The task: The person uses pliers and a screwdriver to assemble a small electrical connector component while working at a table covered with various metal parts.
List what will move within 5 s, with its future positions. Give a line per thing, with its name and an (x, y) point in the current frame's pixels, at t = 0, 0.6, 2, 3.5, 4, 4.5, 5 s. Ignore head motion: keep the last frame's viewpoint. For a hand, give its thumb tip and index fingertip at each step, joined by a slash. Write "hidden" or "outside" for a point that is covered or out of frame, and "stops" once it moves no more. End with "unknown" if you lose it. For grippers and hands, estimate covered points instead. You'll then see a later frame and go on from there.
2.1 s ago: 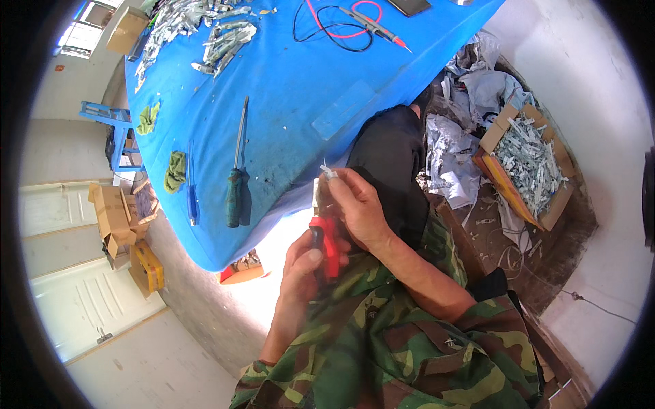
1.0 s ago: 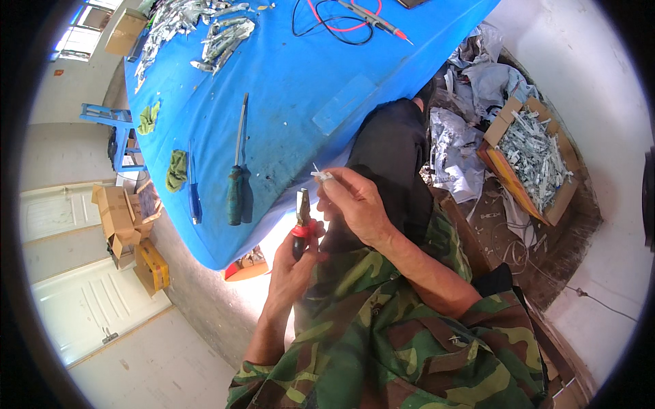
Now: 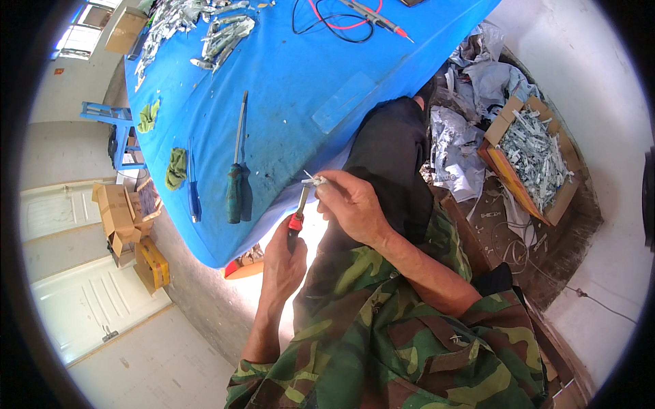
red and black pliers: (297, 221) (298, 223) (297, 235) (298, 233) (298, 232) (294, 229) (292, 222)
small gray electrical connector: (317, 181) (316, 184) (329, 172) (323, 187) (318, 187) (318, 190) (316, 196)
left hand: (297, 241)/(296, 220) (300, 236)/(295, 221) (301, 246)/(295, 239) (305, 244)/(298, 228) (305, 242)/(298, 227) (300, 240)/(292, 225) (298, 233)/(285, 219)
right hand: (320, 188)/(312, 181) (317, 191)/(312, 185) (340, 165)/(319, 178) (318, 199)/(315, 180) (322, 199)/(314, 181) (319, 201)/(313, 180) (317, 205)/(311, 186)

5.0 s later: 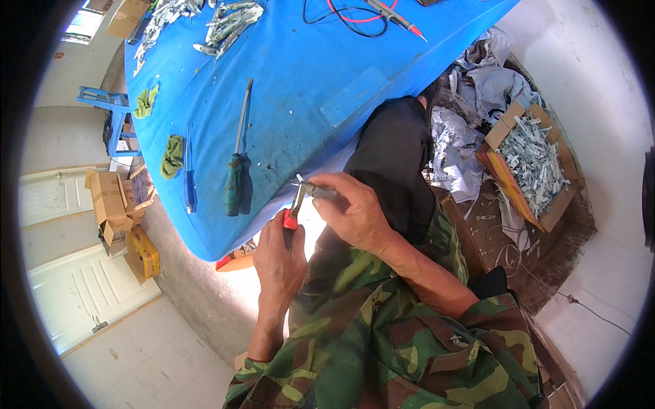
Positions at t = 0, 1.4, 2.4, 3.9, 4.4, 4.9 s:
red and black pliers: (292, 217) (301, 219) (295, 201) (304, 225) (305, 230) (307, 229)
small gray electrical connector: (319, 191) (327, 192) (328, 181) (320, 186) stops
left hand: (298, 228)/(285, 213) (304, 235)/(289, 213) (278, 215)/(275, 200) (312, 246)/(311, 229) (312, 248)/(313, 236) (313, 246)/(318, 236)
right hand: (320, 201)/(315, 181) (321, 196)/(318, 185) (324, 185)/(320, 186) (327, 183)/(315, 180) (323, 181)/(312, 174) (321, 185)/(310, 178)

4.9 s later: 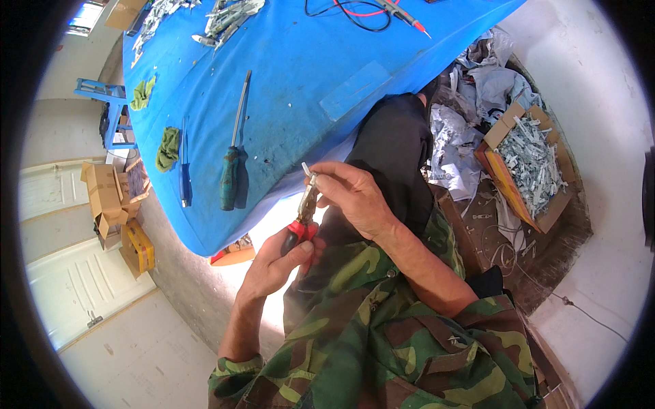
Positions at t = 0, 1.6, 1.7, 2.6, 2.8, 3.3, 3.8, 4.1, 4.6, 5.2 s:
red and black pliers: (304, 225) (316, 229) (313, 228) (304, 225) (303, 226) (301, 227) (294, 227) (292, 226) (286, 227) (281, 215)
small gray electrical connector: (313, 178) (322, 172) (323, 171) (314, 179) (312, 182) (312, 185) (314, 189) stops
left hand: (309, 242)/(315, 232) (325, 241)/(335, 231) (323, 242)/(331, 229) (310, 241)/(315, 227) (308, 243)/(314, 228) (308, 243)/(313, 235) (300, 246)/(297, 240) (294, 245)/(296, 244) (292, 246)/(293, 241) (291, 233)/(290, 224)
right hand: (319, 180)/(307, 173) (332, 172)/(320, 161) (332, 171)/(320, 160) (323, 180)/(312, 173) (321, 184)/(312, 175) (321, 188)/(310, 179) (316, 194)/(311, 181) (315, 200)/(309, 186) (316, 199)/(314, 192) (313, 204)/(315, 195)

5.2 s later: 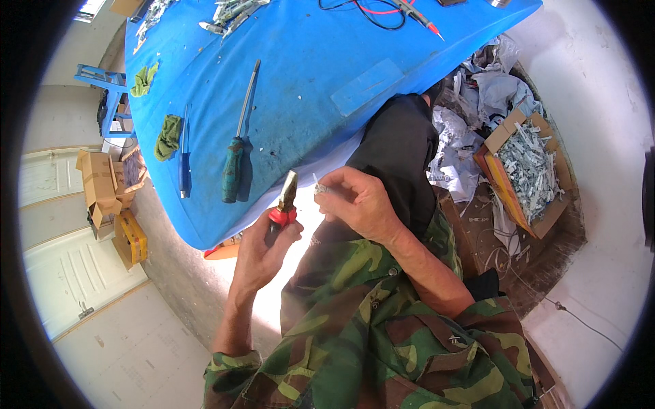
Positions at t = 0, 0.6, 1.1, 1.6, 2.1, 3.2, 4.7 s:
red and black pliers: (283, 210) (287, 188) (289, 201) (297, 209) (305, 213) (311, 221) (312, 230)
small gray electrical connector: (321, 188) (321, 187) (327, 182) (327, 183) (328, 186) (339, 196) (330, 207)
left hand: (294, 228)/(292, 219) (297, 206)/(288, 192) (288, 216)/(286, 194) (298, 224)/(291, 196) (311, 229)/(306, 218) (319, 236)/(319, 238) (325, 244)/(323, 255)
right hand: (318, 199)/(320, 190) (320, 199)/(320, 189) (329, 188)/(325, 179) (330, 191)/(330, 183) (329, 193)/(329, 186) (330, 207)/(335, 195) (330, 213)/(335, 208)

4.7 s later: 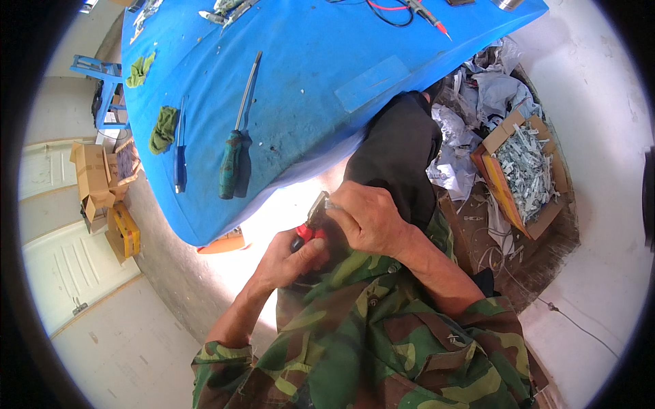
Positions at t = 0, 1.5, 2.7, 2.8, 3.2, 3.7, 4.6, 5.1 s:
red and black pliers: (311, 227) (316, 215) (297, 212) (297, 215) (297, 216) (283, 212) (193, 170) (199, 178)
small gray electrical connector: (331, 204) (351, 215) (368, 183) (367, 185) (361, 189) (355, 191) (346, 187) (348, 187)
left hand: (325, 241)/(321, 252) (302, 221)/(304, 206) (300, 227)/(294, 217) (298, 229)/(291, 210) (300, 227)/(295, 214) (291, 223)/(284, 209) (196, 175)/(184, 172) (222, 191)/(213, 177)
right hand: (330, 211)/(335, 206) (362, 200)/(363, 219) (373, 185)/(365, 181) (374, 186)/(362, 183) (372, 183)/(356, 182) (366, 186)/(356, 184) (353, 190)/(345, 181) (358, 187)/(345, 181)

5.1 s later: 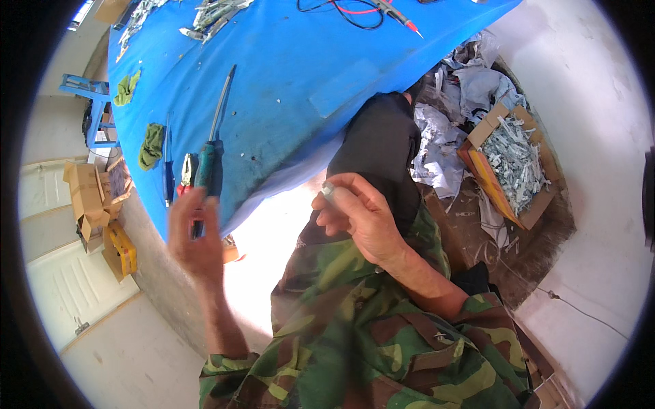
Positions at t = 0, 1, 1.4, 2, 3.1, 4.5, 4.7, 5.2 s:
red and black pliers: (186, 188) (186, 188) (186, 188) (186, 188) (186, 188) (218, 245) (274, 235) (282, 223)
left hand: (208, 203)/(199, 190) (314, 205)/(312, 202) (311, 209)/(308, 206) (314, 212)/(311, 198) (227, 206)/(216, 198) (212, 271)/(228, 250) (269, 257)/(279, 243) (280, 248)/(283, 227)
right hand: (337, 190)/(325, 186) (330, 200)/(321, 192) (330, 200)/(322, 192) (327, 202)/(325, 195) (342, 183)/(332, 182) (322, 171)/(310, 179) stops

